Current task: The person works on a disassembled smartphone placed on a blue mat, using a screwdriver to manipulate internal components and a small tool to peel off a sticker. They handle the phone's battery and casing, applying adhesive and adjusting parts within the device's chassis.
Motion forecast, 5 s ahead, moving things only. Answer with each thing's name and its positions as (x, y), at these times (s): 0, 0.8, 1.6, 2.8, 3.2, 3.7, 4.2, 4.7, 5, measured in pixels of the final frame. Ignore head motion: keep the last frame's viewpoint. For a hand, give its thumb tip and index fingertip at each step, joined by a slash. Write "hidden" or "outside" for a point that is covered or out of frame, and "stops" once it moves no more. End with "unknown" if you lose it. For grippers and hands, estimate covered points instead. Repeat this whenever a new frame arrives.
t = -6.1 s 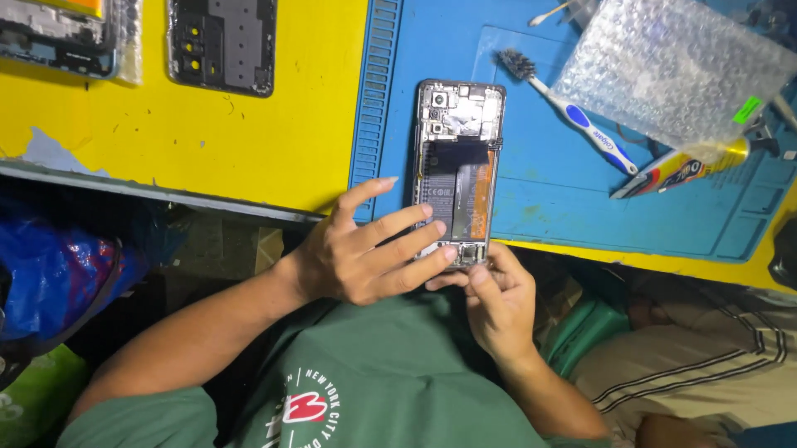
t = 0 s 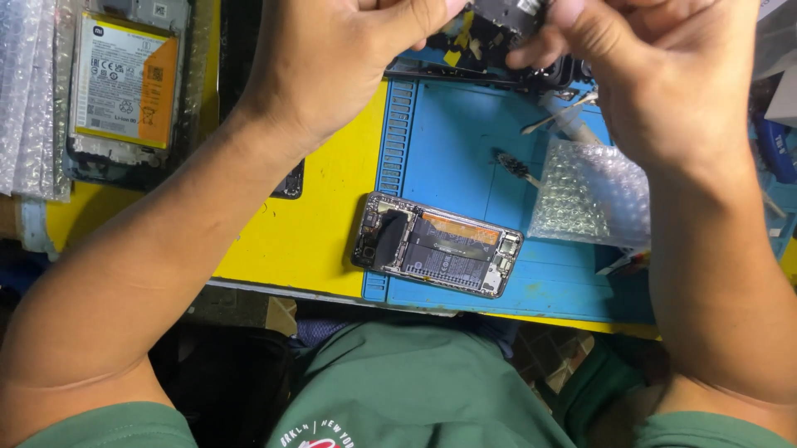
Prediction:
small black speaker cover: (504, 15) (529, 153) (554, 199) (485, 170) (455, 166) (382, 110) (474, 221) (505, 261) (515, 262)
bubble wrap pouch with green sticker: (610, 193) (610, 193) (610, 193) (610, 193) (610, 193) (610, 193) (693, 172) (733, 208) (733, 208)
white and blue toothbrush: (529, 177) (529, 177) (529, 177) (529, 177) (529, 177) (529, 177) (574, 177) (598, 196) (598, 196)
left hand: outside/(411, 33) (534, 194)/(531, 145) (552, 208)/(561, 180) (487, 189)/(491, 173) (440, 160)/(447, 145) (360, 124)/(375, 107) (463, 213)/(475, 210) (509, 258)/(520, 252) (518, 257)/(526, 248)
right hand: (551, 19)/outside (543, 183)/(549, 171) (567, 200)/(566, 213) (485, 199)/(505, 185) (484, 105)/(494, 111) (489, 64)/(493, 57) (584, 192)/(589, 194) (517, 266)/(516, 256) (527, 268)/(532, 259)

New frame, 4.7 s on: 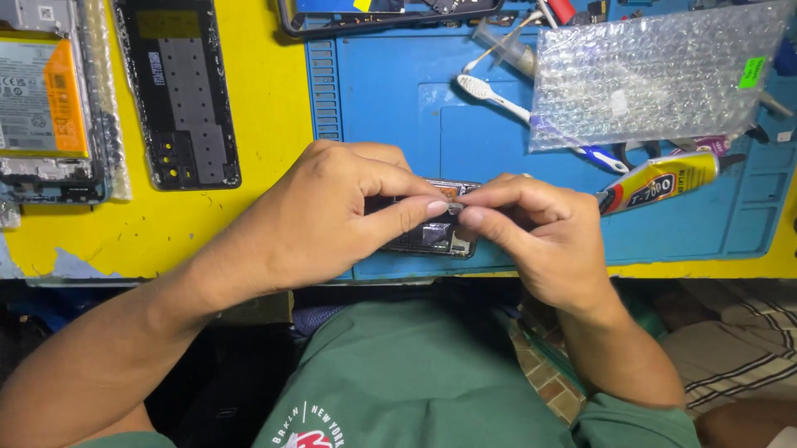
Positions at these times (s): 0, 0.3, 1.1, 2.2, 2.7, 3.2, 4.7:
opened smartphone chassis: (405, 220) (405, 220) (405, 220) (405, 220) (405, 220) (405, 220) (336, 188)
small black speaker cover: (446, 212) (458, 210) (490, 225) hidden hidden hidden (473, 220)
left hand: (439, 205)/(457, 198) (450, 203)/(463, 193) (481, 227)/(490, 214) (489, 215)/(476, 196) (484, 208)/(467, 194) (397, 171)/(384, 167) (469, 194)/(456, 200)
right hand: (465, 215)/(464, 205) (478, 216)/(481, 205) (627, 216)/(612, 238) (494, 235)/(503, 238) (477, 239)/(479, 240) (469, 242)/(467, 238) (480, 252)/(471, 239)

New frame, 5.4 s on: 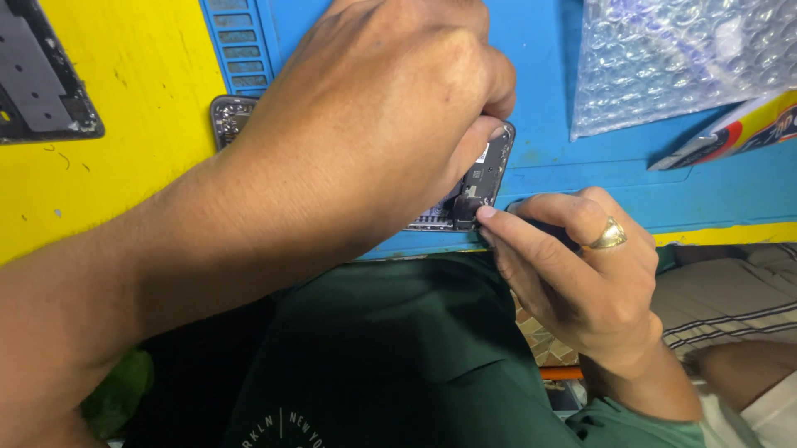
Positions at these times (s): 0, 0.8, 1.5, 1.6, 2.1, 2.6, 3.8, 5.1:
opened smartphone chassis: (467, 187) (462, 186) (474, 195) (469, 197) (240, 146) (351, 170) (337, 169) (316, 253)
small black speaker cover: (486, 174) (484, 175) (487, 178) (488, 177) (486, 181) (481, 175) (477, 182) (475, 194)
bubble wrap pouch with green sticker: (685, 56) (685, 56) (685, 56) (685, 56) (685, 56) (685, 56) (685, 56) outside
white and blue toothbrush: hidden hidden hidden hidden hidden hidden (613, 21) outside
left hand: (491, 122)/(470, 126) (459, 149)/(470, 133) (478, 152)/(473, 139) (473, 135)/(469, 135) (450, 121)/(437, 137) (419, 218)/(417, 249) (442, 228)/(432, 208) unknown
right hand: (495, 224)/(486, 208) (494, 222)/(485, 209) (494, 224)/(485, 211) (493, 226)/(483, 210) (496, 243)/(463, 225) (491, 261)/(474, 239) (513, 194)/(487, 174) outside

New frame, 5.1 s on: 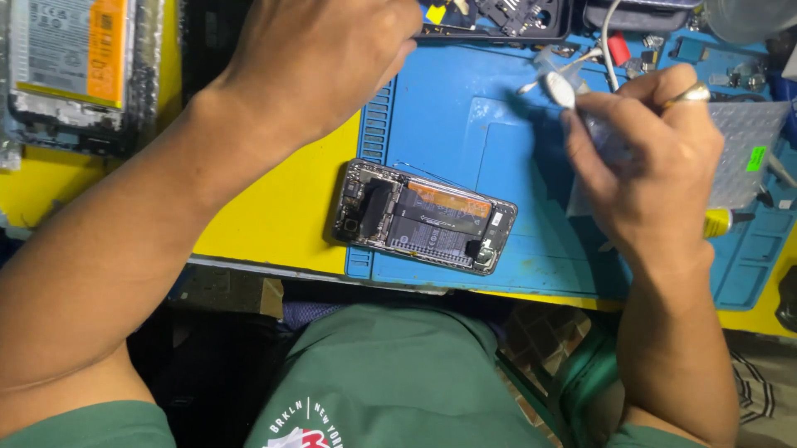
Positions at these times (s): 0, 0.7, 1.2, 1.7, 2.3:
bubble wrap pouch with green sticker: (710, 156) (760, 147) (790, 143) outside outside
white and blue toothbrush: (592, 124) (586, 129) (621, 148) stops
black phone case with photo: hidden (420, 68) (417, 72) (425, 85) (449, 113)
black motherboard cover plate: (517, 12) (465, 69) (464, 72) (468, 96) (498, 112)
clear plastic syringe: hidden (536, 187) (652, 118) (706, 75) (725, 86)
right hand: (564, 115)/(577, 99) (557, 167)/(574, 134) (637, 140)/(648, 115) (773, 95)/(777, 109) outside

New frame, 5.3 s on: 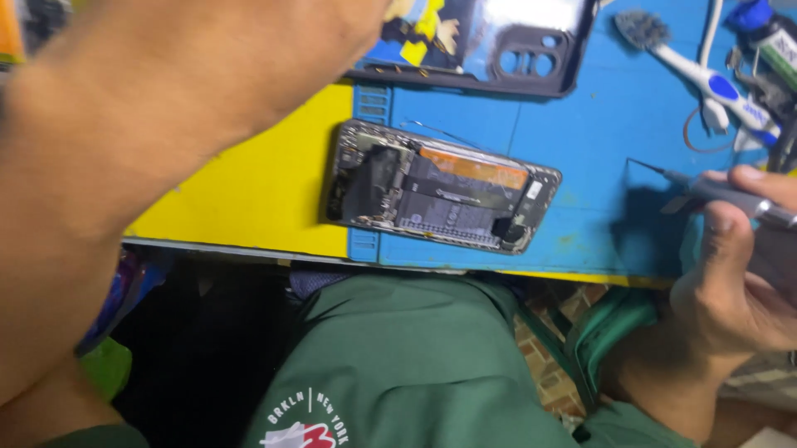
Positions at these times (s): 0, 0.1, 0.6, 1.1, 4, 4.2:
opened smartphone chassis: (440, 188) (440, 188) (457, 214) (458, 213) (461, 199) (462, 208)
silver precision screwdriver: (735, 199) (738, 205) (705, 261) (710, 245) (685, 216) (679, 210)
left hand: (398, 23)/(380, 70) (432, 57)/(404, 93) (542, 147)/(527, 156) (550, 165)/(532, 168) (552, 160)/(515, 132) (549, 150)/(520, 138)
right hand: (735, 199)/(741, 183) (730, 204)/(738, 189) (672, 243)/(677, 228) (673, 232)/(737, 250) (623, 206)/(768, 212) (651, 208)/(771, 217)

